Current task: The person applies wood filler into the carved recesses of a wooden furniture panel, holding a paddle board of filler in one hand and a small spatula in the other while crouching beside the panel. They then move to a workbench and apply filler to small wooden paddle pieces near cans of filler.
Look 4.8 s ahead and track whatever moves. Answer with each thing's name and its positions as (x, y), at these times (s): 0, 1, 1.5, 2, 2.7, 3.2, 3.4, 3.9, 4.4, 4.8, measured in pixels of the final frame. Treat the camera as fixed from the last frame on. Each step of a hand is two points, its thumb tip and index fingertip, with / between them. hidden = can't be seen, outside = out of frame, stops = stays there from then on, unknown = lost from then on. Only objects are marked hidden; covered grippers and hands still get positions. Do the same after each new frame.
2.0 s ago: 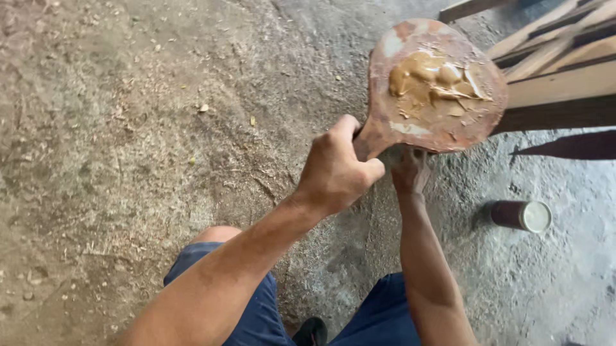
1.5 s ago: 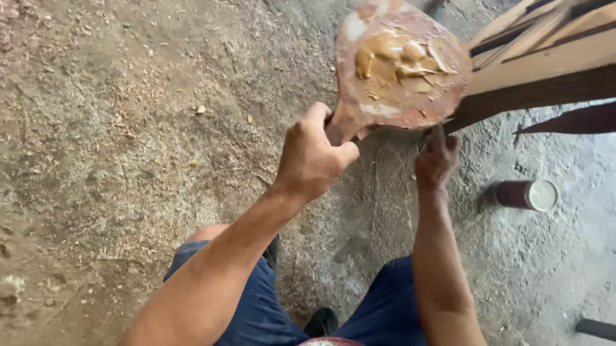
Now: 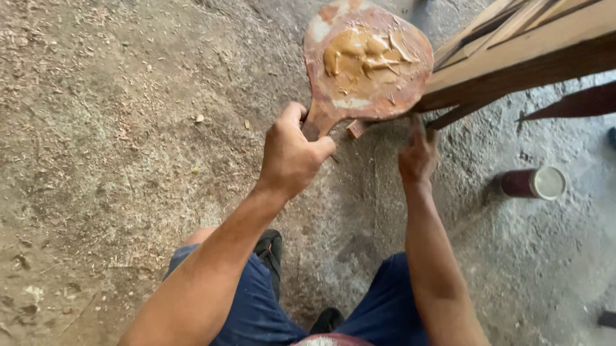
wooden paddle board with filler: (366, 62) (356, 63) (370, 73) (375, 92) (368, 61) (374, 68) (375, 77) (371, 74) (372, 80) (363, 84)
small metal spatula: (415, 117) (404, 132) (387, 142) (400, 132) (422, 117) (422, 131) (410, 130) (411, 132) hidden hidden
left hand: (327, 139)/(314, 125) (319, 139)/(308, 128) (324, 151)/(312, 134) (327, 165)/(316, 147) (332, 132)/(320, 121) (334, 138)/(323, 126) (338, 140)/(325, 128) (334, 137)/(322, 125) (330, 146)/(317, 133) (324, 149)/(311, 136)
right hand: (411, 133)/(411, 111) (406, 143)/(402, 121) (380, 140)/(379, 126) (379, 141)/(377, 125) (432, 140)/(429, 118) (420, 146)/(420, 123) (411, 148)/(412, 126) (405, 150)/(407, 129) (380, 144)/(383, 133) (377, 142)/(378, 126)

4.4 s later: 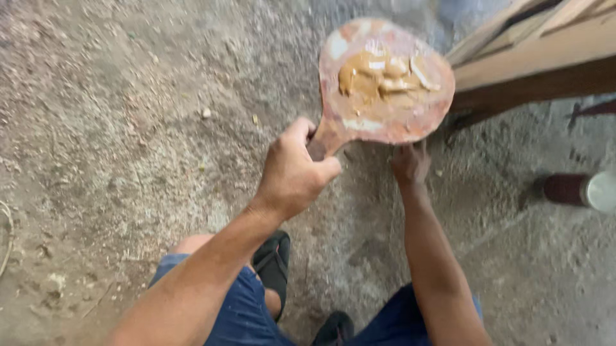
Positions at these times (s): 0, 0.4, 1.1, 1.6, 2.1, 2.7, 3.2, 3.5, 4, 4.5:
wooden paddle board with filler: (384, 82) (373, 86) (388, 58) (424, 79) (468, 95) (468, 93) (473, 94) (469, 90) (412, 48) (407, 53)
left hand: (333, 158)/(319, 142) (325, 162)/(312, 146) (342, 140)/(328, 123) (373, 150)/(358, 132) (393, 169)/(383, 147) (393, 165)/(384, 144) (398, 167)/(389, 146) (396, 163)/(387, 140) (363, 136)/(349, 118) (355, 139)/(342, 122)
right hand: (399, 142)/(403, 129) (395, 140)/(398, 122) outside unknown

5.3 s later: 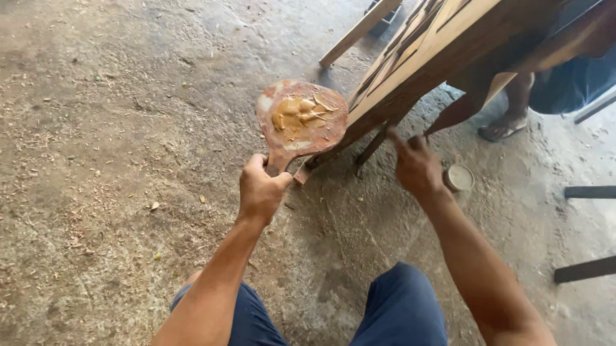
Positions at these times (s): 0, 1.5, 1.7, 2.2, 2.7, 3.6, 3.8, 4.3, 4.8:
small metal spatula: (390, 129) (410, 115) (430, 102) (383, 110) (414, 80) (458, 46) (409, 111) (526, 69) (426, 113)
right hand: (412, 143)/(398, 122) (420, 140)/(404, 121) (419, 132)/(411, 107) (408, 140)/(399, 110) (408, 123)/(403, 96) (446, 109)/(436, 82) (430, 131)/(427, 120) (560, 99)/(547, 71) (469, 135)/(459, 118)

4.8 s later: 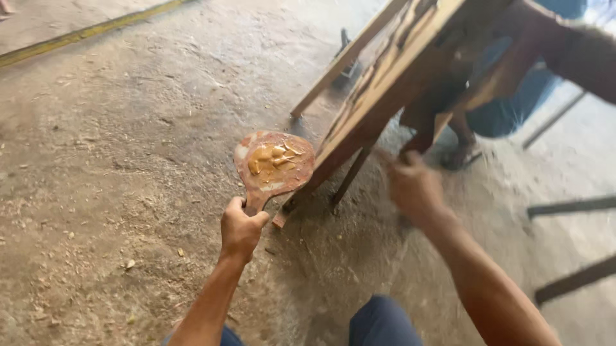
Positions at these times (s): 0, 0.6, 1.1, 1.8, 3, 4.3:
wooden paddle board with filler: (273, 164) (261, 165) (243, 190) (239, 194) (229, 191) (224, 205)
small metal spatula: (378, 154) (420, 80) (310, 218) hidden (297, 230) (283, 204)
left hand: (264, 213)/(255, 206) (253, 212)/(243, 207) (228, 260)/(218, 254) (223, 256)/(213, 250) (219, 253)/(206, 249) (209, 258)/(196, 249)
right hand: (416, 170)/(406, 156) (422, 123)/(412, 109) (305, 221)/(298, 208) (296, 226)/(292, 215) (302, 234)/(298, 226) (305, 218)/(295, 206)

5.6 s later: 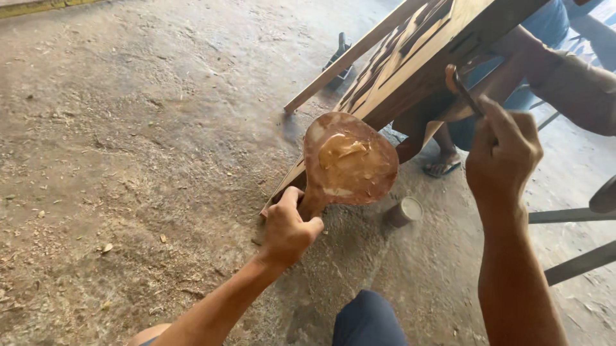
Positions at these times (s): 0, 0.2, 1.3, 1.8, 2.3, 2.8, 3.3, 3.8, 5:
wooden paddle board with filler: (348, 160) (355, 162) (354, 160) (361, 162) (366, 164) (358, 160) (354, 157) (354, 164) (376, 160)
small metal spatula: (466, 94) (455, 83) (470, 72) (460, 95) (516, 38) (445, 71) (435, 124) (356, 163) (545, 12)
left hand: (318, 215)/(308, 201) (327, 214)/(314, 200) (320, 212)/(312, 201) (326, 214)/(316, 202) (329, 215)/(322, 203) (324, 211)/(315, 199) (322, 209)/(313, 197) (324, 213)/(314, 199) (338, 212)/(330, 197)
right hand: (486, 121)/(481, 109) (474, 104)/(469, 88) (477, 103)/(472, 91) (472, 126)/(469, 110) (547, 61)/(539, 54) (457, 105)/(454, 84) (445, 132)/(438, 127) (376, 181)/(369, 166) (560, 62)/(549, 43)

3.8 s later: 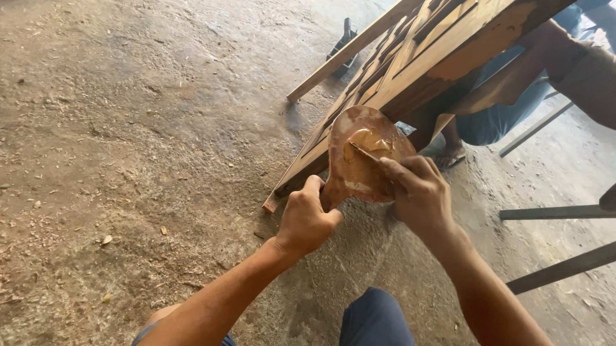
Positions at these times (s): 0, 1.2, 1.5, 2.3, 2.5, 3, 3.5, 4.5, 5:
wooden paddle board with filler: (368, 157) (393, 153) (396, 156) (401, 164) (399, 166) (401, 169) (403, 160) (397, 153) (399, 154)
small metal spatula: (370, 156) outside outside (533, 39) (502, 76) (480, 159) (505, 106) outside (572, 9)
left hand: (334, 208)/(323, 194) (350, 208)/(342, 192) (353, 210)/(345, 193) (355, 218)/(350, 203) (355, 219)/(348, 202) (354, 222)/(347, 205) (358, 211)/(349, 195) stops
right hand: (390, 175)/(383, 160) (605, 48)/(595, 27) outside (545, 65)/(547, 42) (525, 113)/(524, 92) (499, 186)/(500, 165) (528, 137)/(528, 121) (594, 36)/outside (593, 66)/(580, 40)

